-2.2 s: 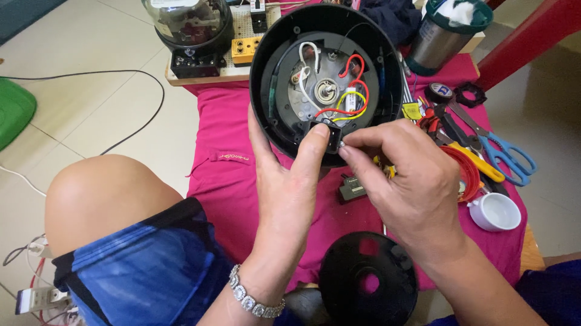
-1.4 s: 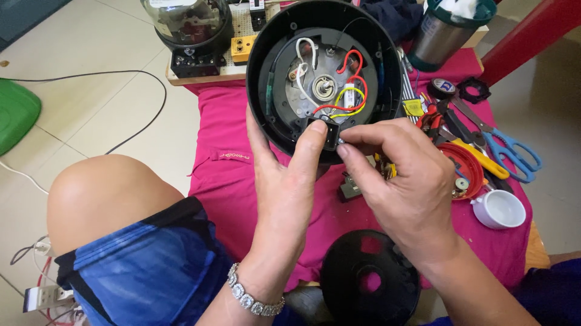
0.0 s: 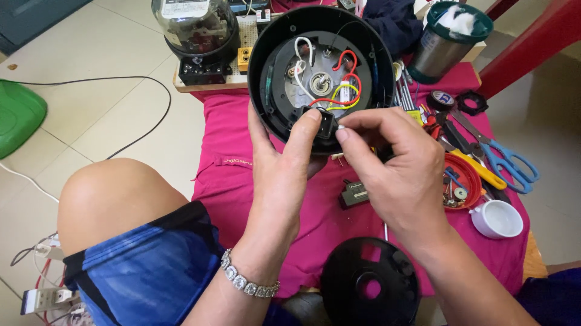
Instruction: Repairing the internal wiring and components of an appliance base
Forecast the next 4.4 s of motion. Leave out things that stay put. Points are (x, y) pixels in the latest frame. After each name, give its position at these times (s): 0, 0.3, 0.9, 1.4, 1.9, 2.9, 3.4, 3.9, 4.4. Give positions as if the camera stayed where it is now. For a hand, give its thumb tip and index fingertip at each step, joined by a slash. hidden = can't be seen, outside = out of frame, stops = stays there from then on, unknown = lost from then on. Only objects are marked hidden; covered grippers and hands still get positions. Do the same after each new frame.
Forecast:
small silver screw: (340, 127) (438, 118) hidden hidden hidden hidden hidden hidden hidden
right hand: (347, 135)/(346, 127) (443, 127)/(443, 116) (435, 173)/(442, 173) (426, 172)/(429, 172) (452, 174)/(447, 169) (448, 163)/(440, 163) (461, 151)/(453, 144) (463, 148)/(451, 146) (455, 167)/(456, 163)

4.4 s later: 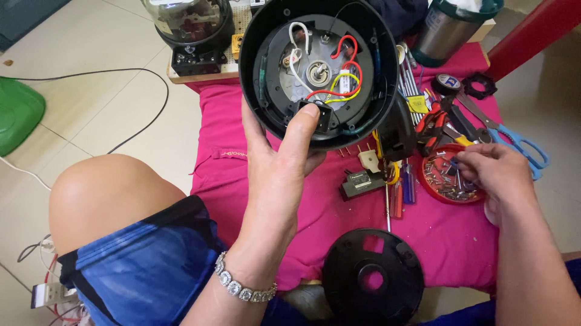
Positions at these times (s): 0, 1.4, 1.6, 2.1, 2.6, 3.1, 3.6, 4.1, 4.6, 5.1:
right hand: (465, 155)/(466, 151) (447, 180)/(448, 176) (440, 183)/(445, 180) (451, 168)/(454, 171) (440, 179)/(446, 174) (440, 178)/(446, 179) (462, 129)/(460, 115) (459, 127)/(464, 116) (462, 126)/(457, 116) (449, 133)/(432, 121)

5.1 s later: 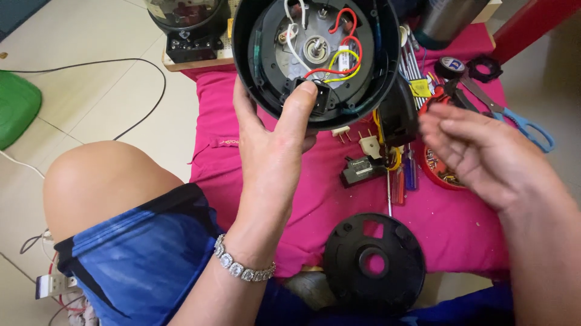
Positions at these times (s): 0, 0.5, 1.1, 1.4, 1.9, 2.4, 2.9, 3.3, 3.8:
small silver screw: hidden hidden hidden hidden hidden (462, 124) (367, 97) (342, 109) (339, 110)
left hand: (306, 92)/(253, 66) (308, 92)/(252, 67) (308, 94)/(255, 67) (309, 95)/(254, 67) (309, 94)/(253, 68) (308, 93)/(254, 68) (307, 96)/(238, 55) (307, 93)/(237, 55) (314, 93)/(240, 61)
right hand: (453, 120)/(435, 109) (475, 156)/(478, 153) (470, 165)/(471, 168) (450, 165)/(462, 168) (466, 153)/(471, 160) (478, 118)/(469, 121) (386, 98)/(375, 97) (360, 111)/(356, 113) (355, 108)/(352, 117)

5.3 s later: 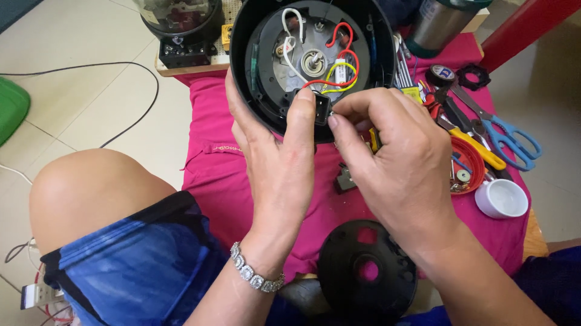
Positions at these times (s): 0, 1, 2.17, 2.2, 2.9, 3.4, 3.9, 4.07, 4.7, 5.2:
left hand: (307, 101)/(233, 68) (308, 103)/(232, 71) (311, 106)/(235, 73) (311, 106)/(236, 73) (308, 104)/(237, 66) (315, 107)/(243, 68) (314, 109)/(245, 66) (313, 110)/(241, 69) stops
right hand: (340, 125)/(342, 115) (342, 126)/(339, 110) (344, 125)/(341, 113) (343, 124)/(341, 114) (461, 140)/(464, 134) (447, 161)/(441, 161) (436, 167)/(430, 161) (438, 162)/(435, 159) (429, 159)/(431, 157) (445, 152)/(445, 148)

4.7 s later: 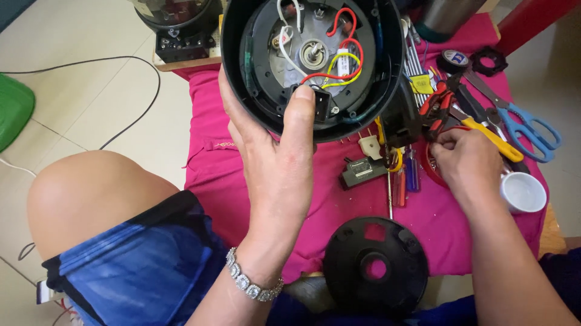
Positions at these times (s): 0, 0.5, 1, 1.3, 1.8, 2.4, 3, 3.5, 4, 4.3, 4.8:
short wide-headed silver screw: hidden (445, 137) (478, 69) (399, 94) (389, 91) hidden hidden hidden hidden hidden hidden
right hand: (438, 148)/(440, 145) (455, 140)/(454, 136) (478, 83)/(496, 64) (402, 105)/(437, 61) (389, 109)/(393, 68) (467, 152)/(468, 145) (461, 151)/(454, 147) (468, 149)/(450, 144) (451, 164)/(437, 162) (449, 168)/(437, 168) (445, 177)/(439, 175)

